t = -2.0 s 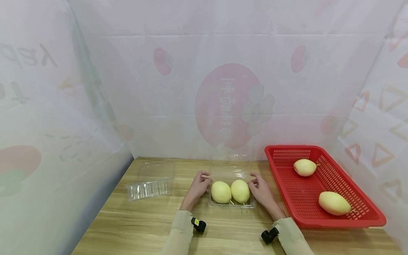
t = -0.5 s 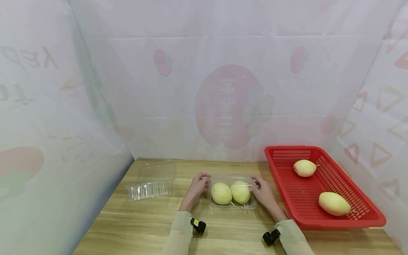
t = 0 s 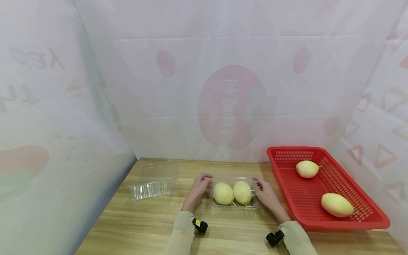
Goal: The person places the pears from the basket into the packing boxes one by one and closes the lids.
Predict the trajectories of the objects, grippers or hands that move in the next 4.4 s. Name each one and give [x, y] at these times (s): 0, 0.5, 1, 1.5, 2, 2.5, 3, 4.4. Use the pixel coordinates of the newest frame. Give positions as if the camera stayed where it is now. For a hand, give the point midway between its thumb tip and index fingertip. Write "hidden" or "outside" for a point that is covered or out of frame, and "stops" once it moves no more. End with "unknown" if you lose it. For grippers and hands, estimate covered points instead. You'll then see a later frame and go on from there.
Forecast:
left hand: [206, 179] [207, 179] [207, 179] [206, 179] [206, 180] [206, 183] [206, 185] [206, 192]
right hand: [247, 180] [250, 183] [251, 185] [249, 190] [249, 192] [249, 194] stops

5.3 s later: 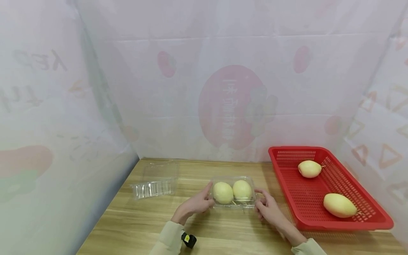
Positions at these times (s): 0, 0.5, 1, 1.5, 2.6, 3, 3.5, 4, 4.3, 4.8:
clear plastic box with two pears: [233, 192] [232, 189] [234, 182] [236, 176] [236, 166] stops
left hand: [207, 191] [208, 188] [211, 181] [213, 174] [214, 165] [215, 163] [213, 164] [208, 164] [204, 162] [198, 160]
right hand: [249, 196] [249, 194] [250, 186] [251, 179] [250, 168] [250, 166] [250, 165] [250, 171] [242, 173] [229, 172]

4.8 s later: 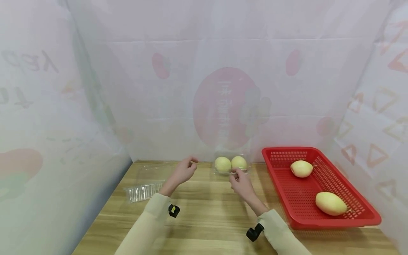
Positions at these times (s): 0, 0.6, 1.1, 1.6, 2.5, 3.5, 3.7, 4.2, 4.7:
clear plastic clamshell box: [147, 184] [147, 184] [147, 184] [147, 184] [151, 185] [154, 189] [154, 190] [160, 189] [163, 190]
left hand: [192, 162] [177, 159] [159, 160] [140, 162] [119, 172] [125, 180] [128, 181] [136, 186] [142, 190]
right hand: [224, 173] [206, 172] [184, 176] [171, 181] [165, 183] [163, 193] [164, 193] [172, 195] [177, 192]

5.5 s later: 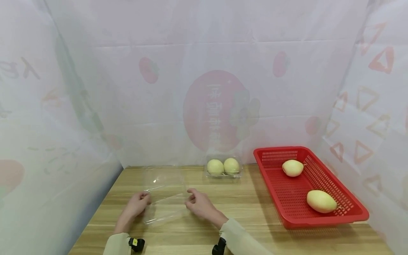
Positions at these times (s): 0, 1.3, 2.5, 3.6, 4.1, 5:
clear plastic clamshell box: [165, 196] [181, 198] [192, 202] [194, 201] stops
left hand: [145, 198] [160, 197] [170, 203] [174, 205] [174, 204] [172, 201]
right hand: [181, 196] [198, 200] [210, 203] [215, 201] [213, 200] [223, 191]

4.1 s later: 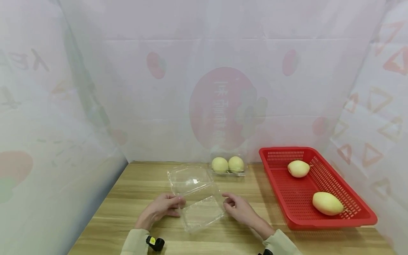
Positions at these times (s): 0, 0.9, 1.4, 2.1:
right hand: [217, 198] [227, 189] [239, 178] [259, 161]

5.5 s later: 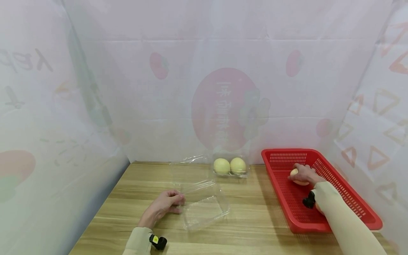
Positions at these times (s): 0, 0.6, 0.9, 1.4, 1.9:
yellow pear: [300, 176] [301, 175] [301, 173] [296, 166] [290, 164]
right hand: [285, 173] [285, 173] [285, 170] [281, 163] [274, 160]

